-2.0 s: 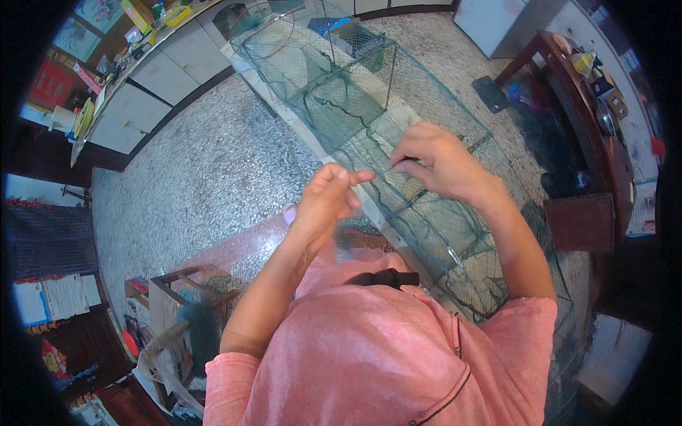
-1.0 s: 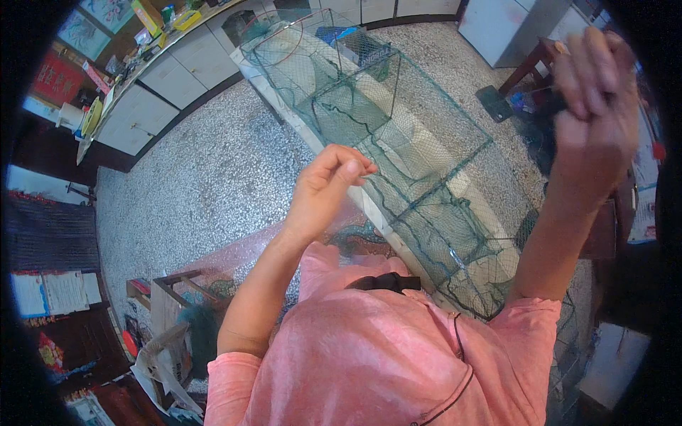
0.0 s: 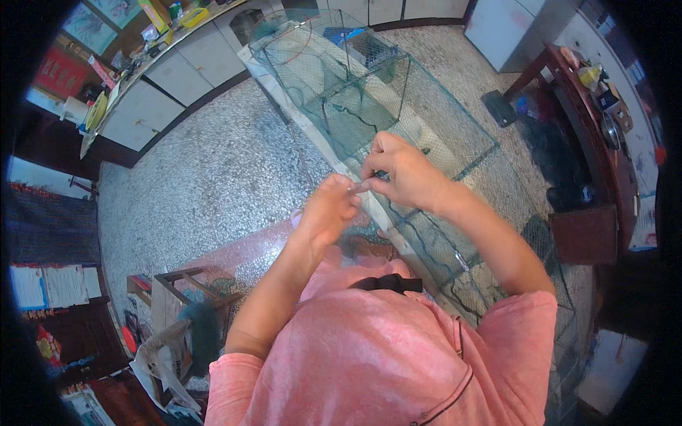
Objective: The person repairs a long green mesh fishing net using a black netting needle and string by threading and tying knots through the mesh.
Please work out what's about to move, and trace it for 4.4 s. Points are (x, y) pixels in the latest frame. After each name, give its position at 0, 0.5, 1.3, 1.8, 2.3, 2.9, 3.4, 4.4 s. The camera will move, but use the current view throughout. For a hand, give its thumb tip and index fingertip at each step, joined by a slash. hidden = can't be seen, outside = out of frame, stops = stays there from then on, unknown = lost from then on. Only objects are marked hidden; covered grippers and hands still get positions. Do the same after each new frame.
long green mesh fishing net: (418, 183) (418, 181) (416, 183) (418, 181) (418, 176) (416, 180) (416, 179) (429, 157)
black netting needle: (379, 175) (506, 93) (395, 154) (366, 156) (402, 125) (386, 150) (397, 159) (432, 189)
left hand: (346, 173)/(348, 176) (359, 149)/(363, 154) (342, 161)/(345, 167) (381, 179)/(379, 167) (331, 135)/(338, 144) (335, 158)/(338, 163) (360, 151)/(366, 139) (388, 119)/(385, 131)
right hand: (369, 184)/(371, 176) outside/(502, 8) (384, 164)/(383, 157) (353, 114)/(349, 114) (412, 127)/(411, 122) (374, 158)/(368, 146) (313, 151)/(324, 140) (420, 173)/(423, 162)

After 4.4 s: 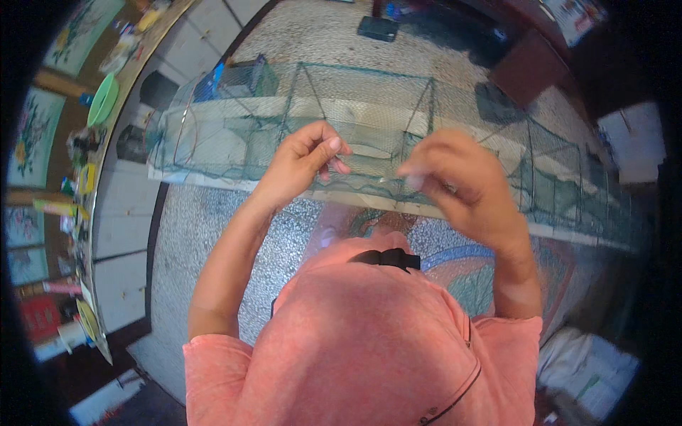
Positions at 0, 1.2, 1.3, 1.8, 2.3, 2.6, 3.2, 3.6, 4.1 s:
long green mesh fishing net: (400, 144) (400, 149) (399, 146) (421, 164) (464, 161) (431, 147) (410, 140) (396, 131) (389, 127)
black netting needle: (439, 183) (364, 160) (364, 165) (366, 192) (386, 142) (398, 113) (397, 80) (396, 62) (394, 43)
left hand: (342, 140)/(346, 151) (343, 125)/(345, 136) (351, 140)/(351, 146) (333, 185)/(335, 184) (339, 186)/(342, 179) (371, 216)/(376, 208) (424, 210)/(416, 208) (429, 189)/(425, 186) (440, 186)/(442, 178)
right hand: (419, 177)/(415, 167) (355, 156)/(360, 147) (330, 157)/(331, 143) (351, 187)/(354, 179) (365, 189)/(370, 185) (380, 114)/(395, 114) (380, 53)/(389, 60) (375, 51)/(394, 55) (380, 51)/(406, 55)

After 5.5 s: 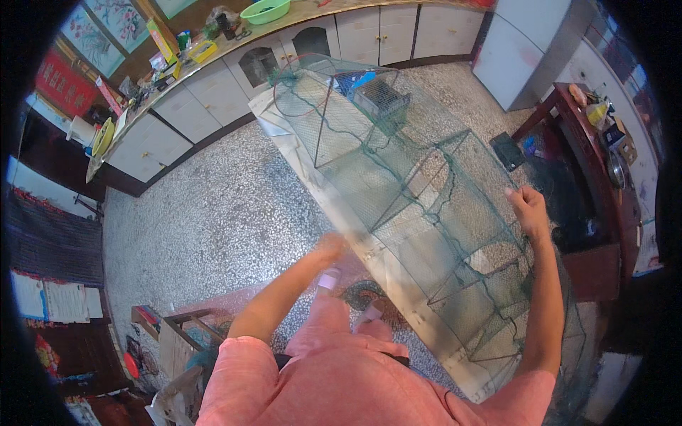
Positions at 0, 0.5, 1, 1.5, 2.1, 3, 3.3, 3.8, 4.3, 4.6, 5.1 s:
long green mesh fishing net: (442, 229) (435, 211) (418, 212) (440, 253) (447, 262) (452, 264) (452, 266) stops
black netting needle: hidden hidden hidden (476, 272) (469, 265) (466, 262) (452, 267) (459, 325) (460, 321) hidden hidden
left hand: (344, 241)/(345, 246) (313, 175)/(316, 175) (307, 166)/(299, 153) (277, 191)/(283, 194) (418, 250)/(424, 248) (417, 265)/(424, 261) (408, 267)/(414, 265) (404, 270)/(413, 268) (408, 270)/(414, 269) (402, 270)/(414, 271) (403, 275)/(416, 274)
right hand: (508, 191)/(520, 207) (516, 205)/(528, 219) (510, 221)/(522, 237) (457, 260)/(467, 276) (451, 253)/(463, 264) (450, 250)/(461, 260) (440, 257)/(449, 262) (509, 293)/(487, 271) (516, 299)/(471, 257) (295, 287)/(302, 271) (273, 268)/(286, 254)

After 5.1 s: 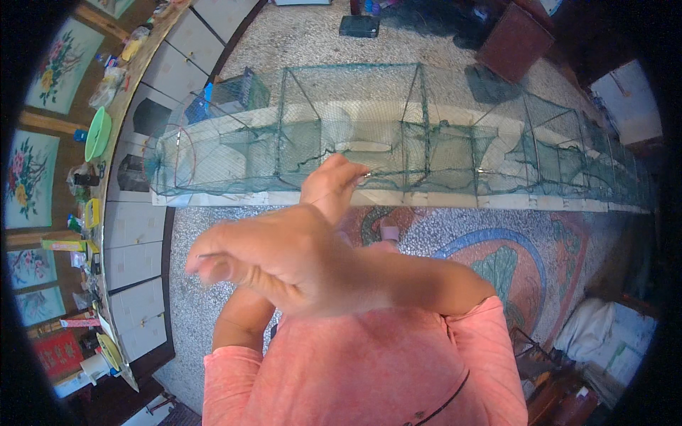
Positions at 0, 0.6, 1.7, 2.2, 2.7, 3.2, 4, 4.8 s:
long green mesh fishing net: (386, 138) (383, 135) (378, 135) (379, 132) (381, 135) (378, 136) (379, 126) (373, 133)
black netting needle: hidden hidden (370, 177) (364, 160) hidden hidden hidden (357, 155)
left hand: (358, 181)/(366, 170) (354, 169)/(353, 169) (356, 164)/(353, 167) (356, 166)/(355, 165) (361, 181)/(367, 171) (355, 182)/(363, 174) (341, 194)/(346, 196) (310, 198)/(318, 198)
right hand: (209, 281)/(209, 262) (394, 190)/(393, 179) (368, 183)/(368, 170) (385, 137)/(386, 133) (321, 254)/(320, 249) (381, 153)/(380, 151) (412, 125)/(410, 113) (366, 150)/(358, 149)

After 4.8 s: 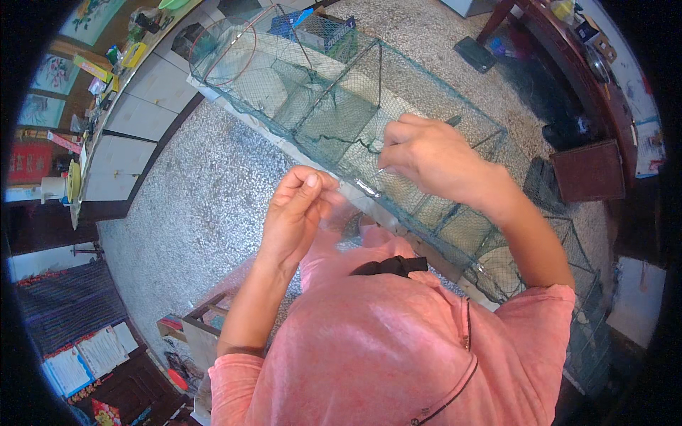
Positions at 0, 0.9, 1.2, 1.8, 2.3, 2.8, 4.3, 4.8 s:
long green mesh fishing net: (416, 160) (386, 150) (375, 151) (375, 155) (406, 163) (401, 164) (367, 152) (385, 135)
black netting needle: (386, 168) (365, 188) hidden hidden hidden (380, 162) (374, 150) (593, 92)
left hand: (313, 176)/(321, 181) (323, 189)/(329, 192) (351, 181)/(358, 176) (369, 176)/(376, 165) (340, 181)/(349, 184) (326, 183)/(335, 189) (367, 177)/(370, 171) (369, 169)/(373, 154)
right hand: (398, 170)/(392, 163) (361, 198)/(358, 192) (330, 210)/(330, 197) unknown

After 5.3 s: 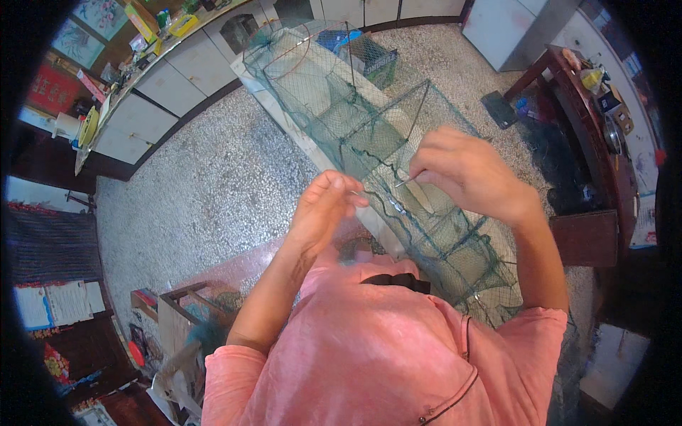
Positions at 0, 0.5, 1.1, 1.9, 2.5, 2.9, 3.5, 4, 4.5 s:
long green mesh fishing net: (428, 190) (428, 189) (435, 172) (405, 173) (428, 192) (429, 193) (425, 192) (428, 193) (421, 192)
black netting needle: (410, 179) (399, 188) (430, 176) (540, 134) (409, 184) (398, 181) (374, 204) (403, 163) (389, 177)
left hand: (340, 179)/(349, 188) (362, 196)/(367, 202) (380, 206)/(378, 191) (404, 209)/(411, 196) (348, 187)/(356, 195) (354, 193)/(358, 201) (392, 219)/(389, 201) (331, 169)/(339, 176) (348, 188)/(351, 194)
right hand: (427, 180)/(427, 173) (406, 191)/(403, 185) (353, 225)/(358, 213) (619, 59)/(595, 57) (422, 184)/(418, 179) (396, 189)/(391, 180) (366, 186)/(373, 175) (416, 163)/(414, 155) (388, 185)/(383, 176)

